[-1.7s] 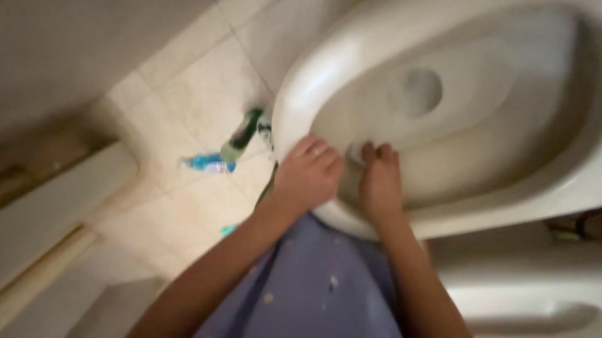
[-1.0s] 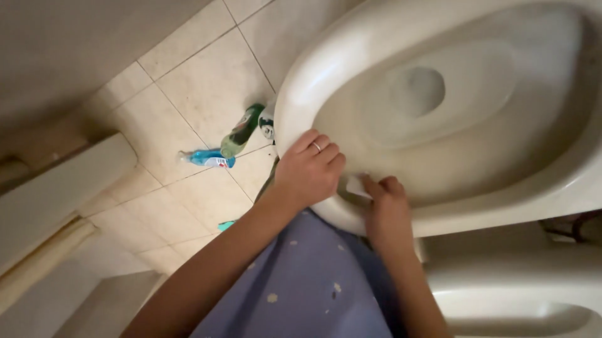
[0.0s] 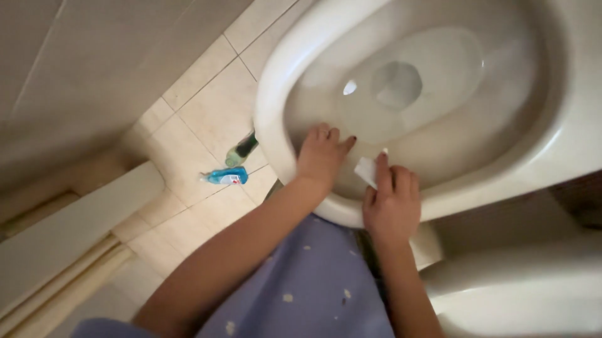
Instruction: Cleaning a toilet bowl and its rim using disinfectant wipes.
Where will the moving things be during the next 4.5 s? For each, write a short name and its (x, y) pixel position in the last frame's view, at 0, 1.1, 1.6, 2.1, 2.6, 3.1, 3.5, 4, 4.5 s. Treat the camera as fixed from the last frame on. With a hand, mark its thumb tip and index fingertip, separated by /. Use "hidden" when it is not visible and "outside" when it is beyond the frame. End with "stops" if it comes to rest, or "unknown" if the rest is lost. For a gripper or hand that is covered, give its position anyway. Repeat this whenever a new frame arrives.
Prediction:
small white folded wipe: (368, 171) (427, 145) (342, 143) (344, 138) (345, 141) (345, 141) (343, 151) stops
left hand: (338, 156)/(352, 136) (306, 178)/(311, 172) (312, 180)/(311, 173) (311, 180)/(312, 172) (311, 185)/(310, 177) (311, 180)/(312, 173) (314, 180)/(311, 175) (312, 182)/(311, 174) (308, 185)/(308, 176)
right hand: (374, 187)/(383, 153) (413, 155)/(418, 151) (353, 159)/(351, 156) (354, 154)/(352, 149) (353, 159)/(351, 152) (351, 156)/(351, 149) (354, 157)/(351, 152) (352, 159)/(349, 154) (349, 160)/(348, 155)

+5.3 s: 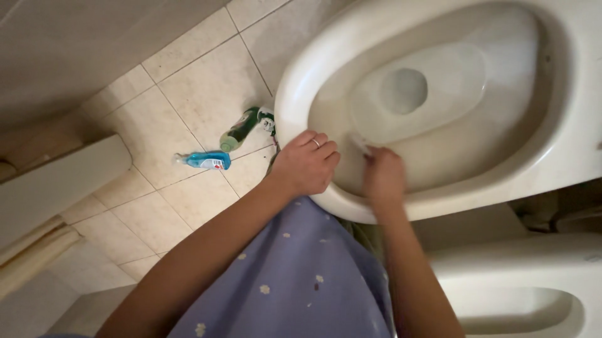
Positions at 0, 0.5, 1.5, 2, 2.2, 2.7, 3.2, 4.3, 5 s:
small white folded wipe: (362, 145) (349, 143) (350, 143) (353, 128) (356, 116) (360, 115) (354, 122) (353, 139) (351, 140)
right hand: (374, 155)/(371, 146) (361, 149)/(357, 140) (362, 147)/(359, 143) (360, 138)/(359, 137) (361, 134)/(361, 130) (363, 137)/(364, 137) (361, 140)/(361, 140) (368, 152)/(365, 145) (370, 146)/(359, 134)

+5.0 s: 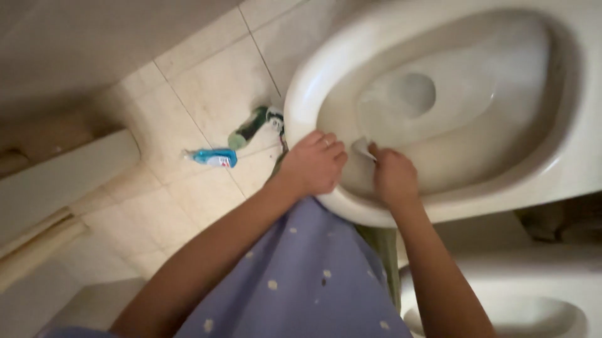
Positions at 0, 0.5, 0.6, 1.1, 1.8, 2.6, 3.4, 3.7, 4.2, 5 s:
small white folded wipe: (363, 148) (365, 145) (366, 142) (367, 145) (368, 146) (374, 154) (358, 144) (361, 140) (368, 145) (356, 131)
left hand: (339, 166)/(338, 158) (339, 162)/(339, 154) (339, 163)/(339, 155) (341, 160)/(341, 151) (335, 156)/(336, 148) (331, 157)/(330, 150) (333, 152)/(335, 141) (333, 153)/(332, 146) (327, 149)/(326, 142) (326, 147)/(325, 138)
right hand: (381, 156)/(371, 143) (382, 152)/(374, 143) (382, 150)/(374, 140) (386, 153)/(376, 137) (387, 156)/(382, 143) (394, 165)/(389, 145) (368, 155)/(366, 136) (379, 151)/(372, 133) (387, 154)/(381, 134) (369, 146)/(366, 135)

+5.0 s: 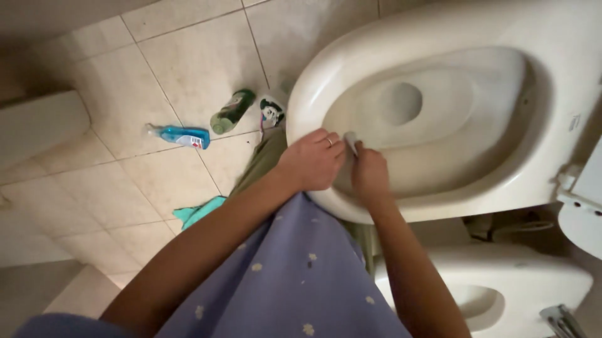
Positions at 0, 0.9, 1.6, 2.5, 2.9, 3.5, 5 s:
small white folded wipe: (351, 142) (350, 136) (361, 151) (351, 136) (355, 147) (342, 144) (345, 116)
left hand: (335, 167)/(335, 157) (335, 163)/(333, 157) (334, 162)/(332, 155) (334, 155)/(332, 149) (333, 155)/(331, 148) (333, 155)/(335, 146) (344, 155)/(343, 150)
right hand: (363, 158)/(360, 147) (360, 156)/(360, 143) (364, 162)/(364, 146) (359, 159)/(362, 145) (359, 161)/(362, 142) (354, 161)/(355, 143) (345, 139)/(355, 124)

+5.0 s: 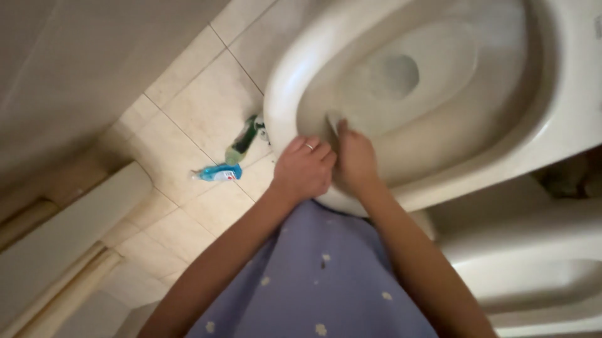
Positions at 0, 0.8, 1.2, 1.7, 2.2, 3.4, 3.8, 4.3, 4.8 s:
small white folded wipe: (334, 122) (341, 122) (360, 135) (361, 136) (386, 137) (371, 128) (387, 134) hidden hidden
left hand: (328, 165)/(326, 161) (323, 164)/(322, 157) (318, 163)/(318, 156) (312, 160)/(309, 156) (310, 158)/(309, 153) (309, 159)/(307, 153) (306, 153)/(305, 149) stops
right hand: (339, 144)/(346, 127) (354, 148)/(355, 133) (370, 154)/(368, 143) (381, 148)/(379, 133) (399, 140)/(400, 126) (380, 135)/(378, 130) (386, 140)/(390, 135) (383, 135)/(379, 130) (367, 139)/(365, 134)

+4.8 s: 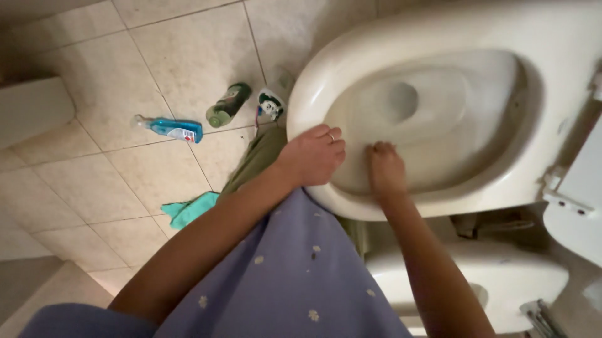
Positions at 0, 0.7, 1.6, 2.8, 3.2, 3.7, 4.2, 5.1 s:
left hand: (335, 163)/(332, 158) (337, 164)/(334, 160) (334, 163)/(331, 159) (334, 153)/(334, 147) (338, 150)/(336, 147) (336, 152)/(337, 146) (339, 154)/(337, 149) (341, 150)/(339, 145)
right hand: (379, 161)/(376, 156) (372, 154)/(369, 150) (365, 152)/(363, 151) (353, 152)/(352, 134) (350, 152)/(352, 136) (356, 149)/(355, 131) (352, 139)/(355, 132) (352, 141)/(357, 124)

